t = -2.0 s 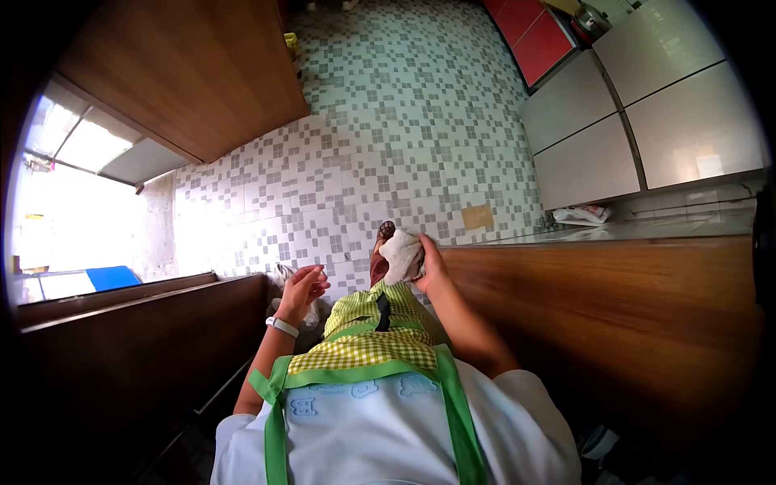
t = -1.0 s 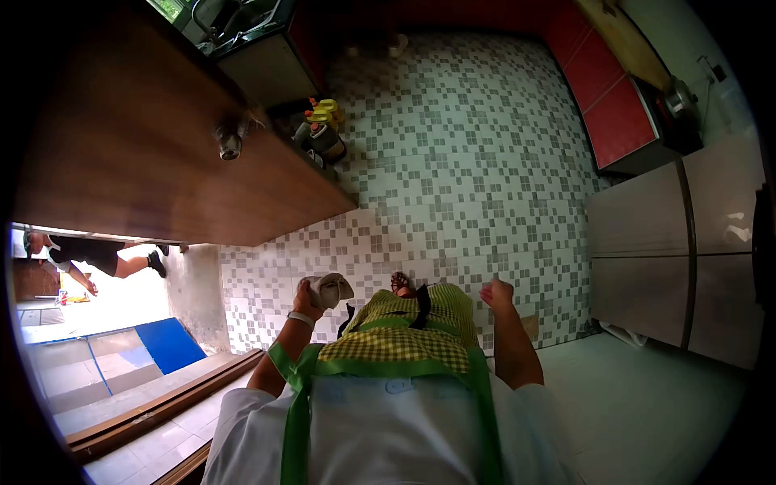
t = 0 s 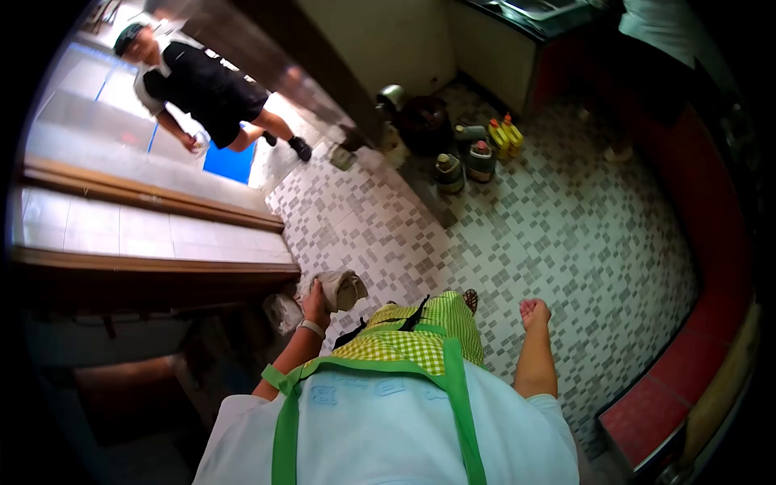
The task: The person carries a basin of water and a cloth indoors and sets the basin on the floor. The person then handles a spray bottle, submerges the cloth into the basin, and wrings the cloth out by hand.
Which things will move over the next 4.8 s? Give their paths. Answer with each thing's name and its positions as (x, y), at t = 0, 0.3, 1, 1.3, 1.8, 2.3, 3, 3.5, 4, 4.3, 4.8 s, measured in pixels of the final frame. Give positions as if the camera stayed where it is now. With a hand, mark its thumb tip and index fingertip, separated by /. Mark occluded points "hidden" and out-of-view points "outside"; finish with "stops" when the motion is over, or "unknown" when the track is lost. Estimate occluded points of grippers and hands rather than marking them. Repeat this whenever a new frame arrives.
off-white cloth: (341, 290) (312, 328) (301, 391) (308, 407) (296, 415) (219, 390) (224, 306) (298, 264) (277, 245) (270, 262) (241, 310)
left hand: (316, 277)/(322, 277) (291, 321)/(296, 321) (284, 400)/(299, 401) (298, 423)/(309, 417) (288, 419)/(295, 413) (213, 392)/(218, 390) (208, 356)/(212, 354) (215, 325)/(218, 324) (234, 354)/(235, 351) (240, 369)/(240, 366) (287, 410)/(288, 410)
right hand: (535, 296)/(531, 296) (484, 290)/(481, 293) (328, 295)/(333, 296) (272, 309)/(278, 309) (265, 311)/(270, 312) (239, 332)/(242, 328) (224, 304)/(226, 301) (297, 251)/(305, 252) (278, 239)/(283, 239) (265, 255)/(270, 255) (240, 309)/(241, 303)

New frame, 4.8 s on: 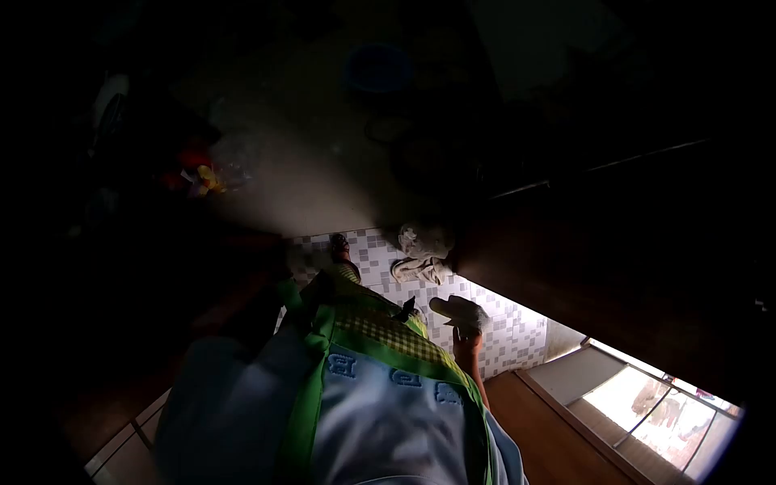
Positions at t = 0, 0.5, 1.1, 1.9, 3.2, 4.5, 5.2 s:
off-white cloth: (460, 312) (425, 215) (398, 82) (376, 13) outside outside outside
left hand: (289, 251)/(290, 251) (273, 196)/(276, 197) (243, 112)/(246, 117) (235, 36)/(238, 38) outside outside outside
right hand: (460, 324)/(467, 318) (439, 219)/(444, 217) (415, 70)/(409, 75) (391, 3)/(387, 8) outside outside outside

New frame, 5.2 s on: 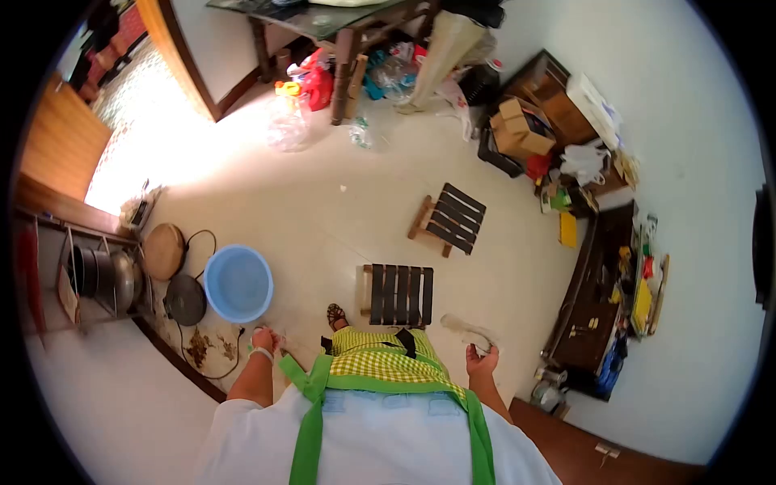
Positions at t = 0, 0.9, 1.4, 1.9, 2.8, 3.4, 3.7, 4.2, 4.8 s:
off-white cloth: (469, 332) (414, 272) (409, 238) (436, 221) (233, 277) (221, 280) (221, 274) (226, 278) (229, 270)
left hand: (268, 325)/(270, 326) (308, 364)/(309, 366) (327, 355)/(329, 359) (355, 340)/(355, 350) (297, 359)/(301, 363) (318, 330)/(324, 333) (278, 299)/(282, 301) (243, 281)/(245, 284) (241, 276)/(243, 279)
right hand: (495, 339)/(487, 336) (442, 263)/(430, 264) (437, 233)/(427, 235) (444, 201)/(437, 208) (240, 262)/(241, 263) (221, 277)/(226, 275) (226, 268)/(227, 269) (229, 272)/(230, 271) (228, 265)/(230, 265)

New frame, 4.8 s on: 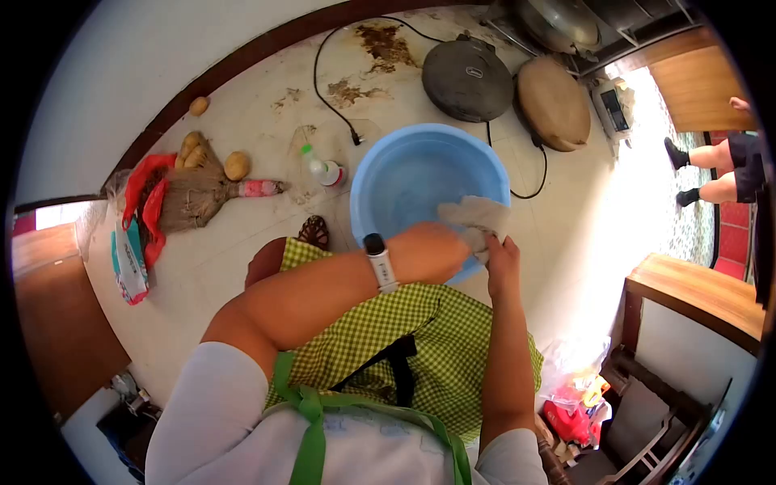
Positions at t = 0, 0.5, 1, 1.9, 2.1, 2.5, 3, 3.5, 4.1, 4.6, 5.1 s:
off-white cloth: (477, 219) (466, 225) (511, 233) stops
blue plastic basin: (429, 201) (429, 201) (434, 203) (441, 208) (447, 216) (468, 223) (474, 223) (492, 231) (509, 240) stops
left hand: (452, 263)/(444, 259) (419, 271)/(415, 261) (392, 252)/(388, 240) (420, 263)/(418, 250) (425, 263)/(424, 250) (427, 272)/(426, 260) (428, 277)/(430, 261) (436, 281)/(434, 268) (435, 291)/(439, 277) (453, 280)/(459, 266) (230, 233)/(230, 235)
right hand: (487, 230)/(484, 229) (478, 248)/(470, 244) (431, 267)/(431, 266) (423, 265)/(420, 261) (442, 275)/(444, 275) (495, 275)/(495, 278) (432, 267)/(424, 257) (471, 285)/(468, 284) (573, 282)/(597, 286) (502, 321)/(507, 299) (424, 253)/(425, 237)

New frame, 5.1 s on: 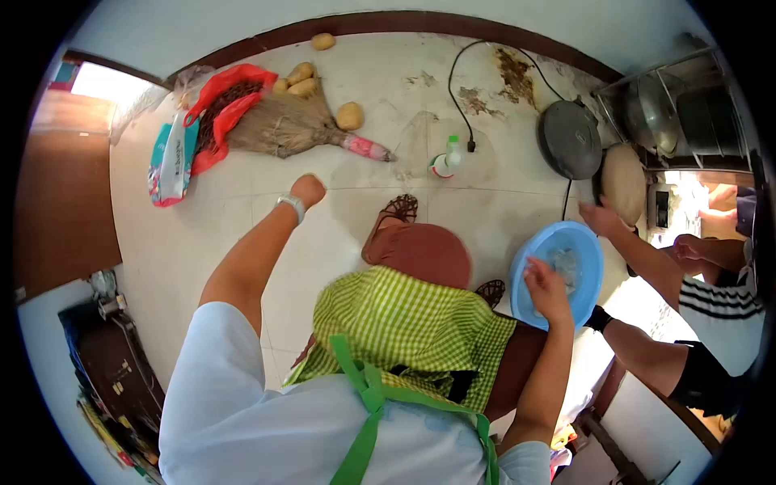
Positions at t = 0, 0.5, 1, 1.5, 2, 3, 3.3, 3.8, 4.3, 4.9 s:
straw hand broom with pink handle: (295, 126) (306, 125) (276, 135) (262, 135) stops
round potato: (349, 115) (349, 115) (349, 115) (349, 115) (329, 88) (320, 90) stops
white spray bottle with green nozzle: (446, 161) (446, 161) (446, 161) (446, 161) (446, 161) (441, 169) (412, 172) (402, 159) (628, 275) (619, 334)
left hand: (323, 183)/(320, 184) (381, 160)/(388, 152) (327, 198)/(327, 194) (348, 130)/(326, 132) (328, 95)/(324, 95) (446, 185)/(446, 159) (424, 187)/(418, 159) (429, 173)/(407, 127) (613, 251)/(606, 214) (574, 322)/(586, 280)
right hand: (530, 271)/(531, 259) (544, 277)/(543, 271) (543, 268)/(541, 262) (541, 268)/(540, 266) (543, 268)/(541, 261) (550, 275)/(549, 268) (548, 279)/(547, 274) (548, 290)/(547, 285) (515, 311)/(517, 302) (530, 307)/(532, 298)

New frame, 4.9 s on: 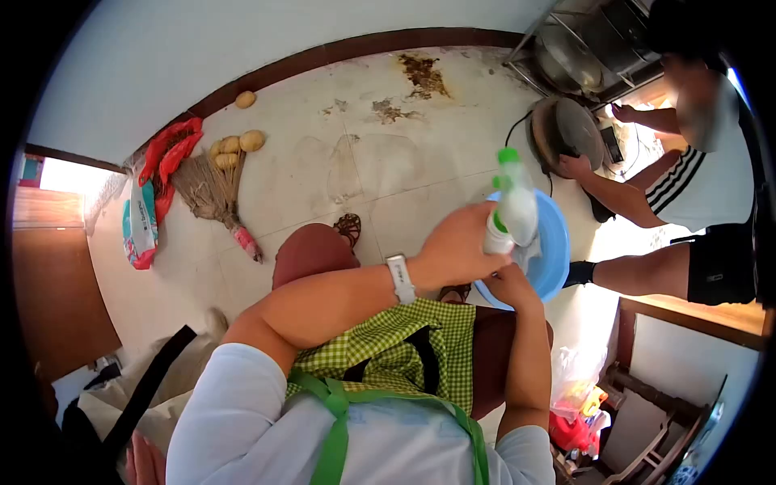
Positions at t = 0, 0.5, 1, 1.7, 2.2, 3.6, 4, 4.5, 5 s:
blue plastic basin: (525, 249) (525, 249) (525, 249) (514, 250) (512, 256) (481, 242) (474, 232) (453, 201) (439, 183)
white spray bottle with green nozzle: (507, 222) (455, 211) (460, 204) (500, 167) (494, 164) (32, 292) hidden hidden hidden
left hand: (507, 256)/(505, 213) (509, 250)/(506, 211) (498, 218)/(492, 190) (500, 192)/(483, 158) (484, 203)/(510, 186) (507, 215)/(502, 197) (507, 229)/(505, 213) (510, 236)/(511, 222) (504, 232)/(506, 216)
right hand: (482, 270)/(483, 261) (478, 274)/(480, 258) (461, 295)/(459, 289) (478, 278)/(473, 271) (482, 296)/(478, 294) (490, 290)/(494, 288) (496, 280)/(497, 275) (458, 253)/(460, 247) (412, 237)/(409, 231)

